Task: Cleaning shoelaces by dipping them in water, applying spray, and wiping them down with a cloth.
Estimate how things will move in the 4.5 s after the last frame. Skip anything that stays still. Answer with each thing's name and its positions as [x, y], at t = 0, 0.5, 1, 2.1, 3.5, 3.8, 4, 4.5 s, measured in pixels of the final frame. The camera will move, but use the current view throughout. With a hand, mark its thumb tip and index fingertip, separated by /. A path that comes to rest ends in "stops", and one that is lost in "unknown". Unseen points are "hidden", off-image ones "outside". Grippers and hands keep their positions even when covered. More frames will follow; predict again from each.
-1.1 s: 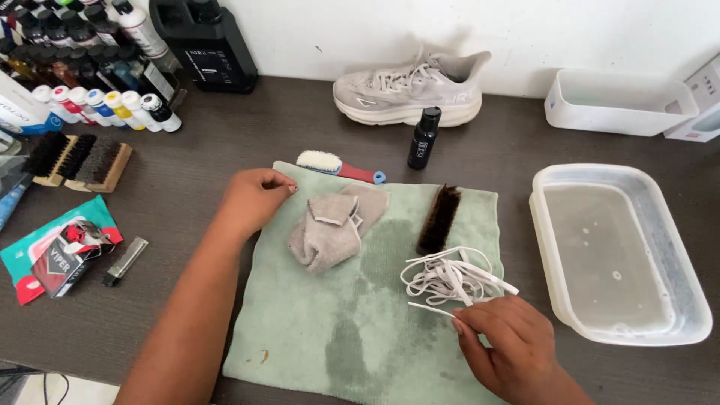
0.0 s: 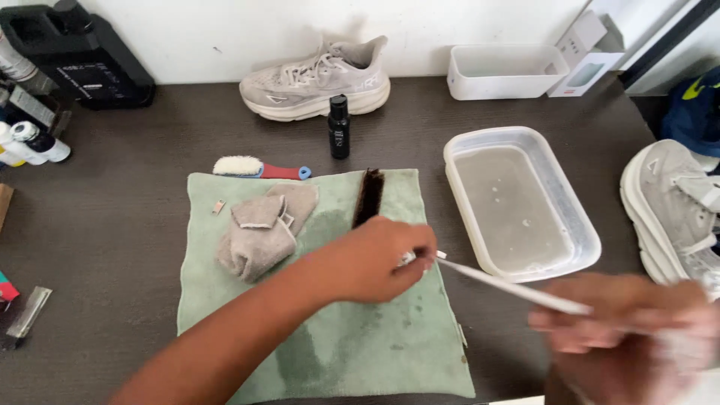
white shoelace: [529, 294] [566, 271] [518, 295] [351, 194] [673, 272] [613, 332] [596, 337] [619, 318]
white shoelace: hidden [412, 252] [394, 246] [441, 250] [347, 198] [332, 224] [333, 255] [331, 265]
left hand: [424, 263]/[425, 265] [398, 239]/[395, 243] [406, 189]/[413, 190] [245, 160]/[300, 148] [319, 165]/[334, 174] [319, 182]/[324, 203] [330, 217]/[319, 236] [303, 223]/[287, 234]

